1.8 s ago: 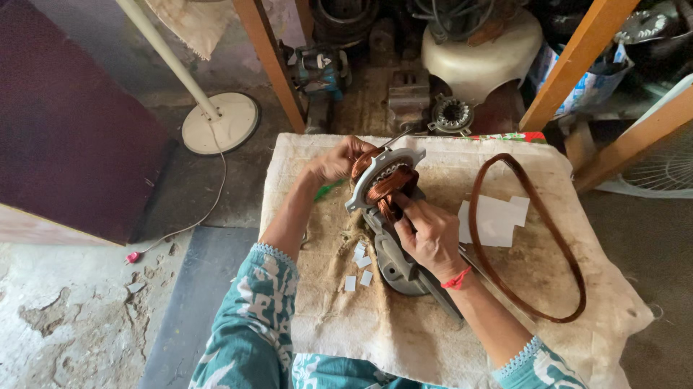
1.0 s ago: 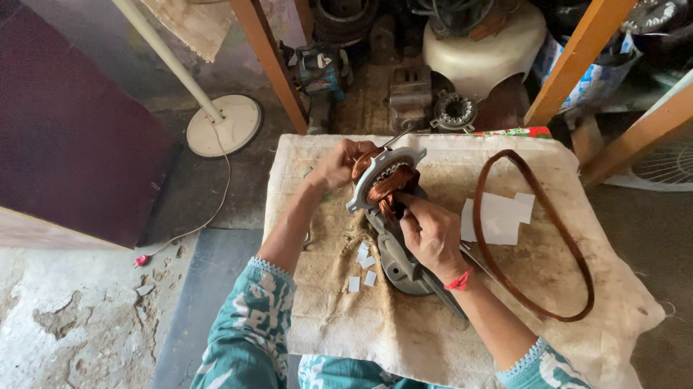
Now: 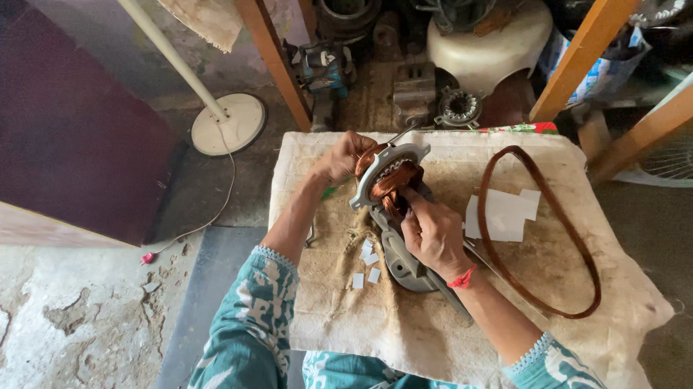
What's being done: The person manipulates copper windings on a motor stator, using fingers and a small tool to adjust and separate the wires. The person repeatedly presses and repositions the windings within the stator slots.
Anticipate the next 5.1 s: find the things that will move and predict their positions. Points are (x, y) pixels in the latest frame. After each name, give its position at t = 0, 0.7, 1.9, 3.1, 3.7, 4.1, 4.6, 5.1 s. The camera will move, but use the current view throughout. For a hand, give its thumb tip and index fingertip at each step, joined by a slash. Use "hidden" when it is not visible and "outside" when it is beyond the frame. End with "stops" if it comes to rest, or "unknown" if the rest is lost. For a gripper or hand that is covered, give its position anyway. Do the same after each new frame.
left hand: (382, 160)/(368, 168) (383, 164)/(377, 160) (354, 180)/(374, 163) (338, 160)/(353, 137) (349, 125)/(394, 136) (334, 121)/(393, 129) (344, 129)/(393, 136) (347, 131)/(398, 136)
right hand: (411, 212)/(404, 189) (402, 214)/(403, 198) (384, 236)/(421, 167) (407, 219)/(400, 172) (396, 214)/(406, 218) (406, 219)/(410, 173) (406, 213)/(405, 173) (399, 208)/(399, 175)

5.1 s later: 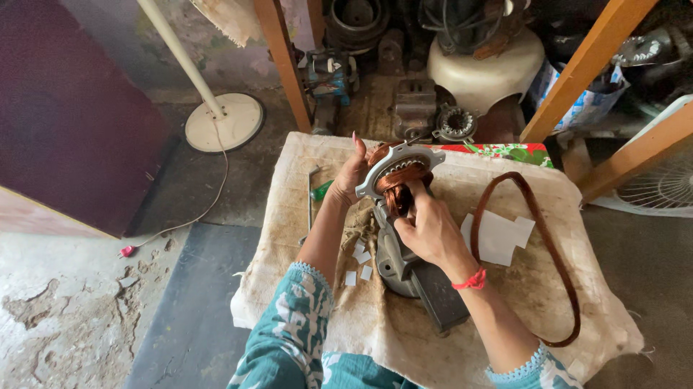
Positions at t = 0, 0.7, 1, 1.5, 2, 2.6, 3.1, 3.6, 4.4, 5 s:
left hand: (356, 137)/(403, 146) (346, 134)/(386, 144) (348, 138)/(387, 147) (336, 148)/(377, 144) (378, 209)/(370, 123) (333, 130)/(395, 128) (349, 135)/(385, 149) stops
right hand: (403, 214)/(404, 183) (409, 220)/(402, 183) (405, 220)/(404, 177) (401, 219)/(409, 184) (418, 228)/(427, 185) (411, 228)/(408, 191) (415, 221)/(409, 188) (431, 207)/(413, 197) (416, 219)/(409, 192) (411, 217)/(410, 191)

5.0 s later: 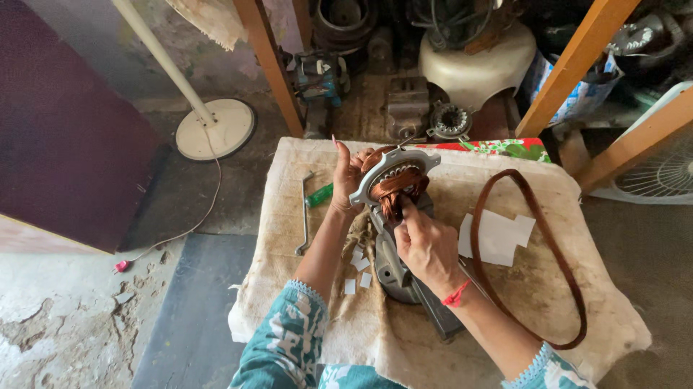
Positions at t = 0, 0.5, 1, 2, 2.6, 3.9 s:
left hand: (336, 143)/(377, 158) (331, 143)/(383, 152) (333, 144)/(375, 156) (345, 147)/(387, 151) (368, 156)/(386, 156) (367, 163)/(380, 157)

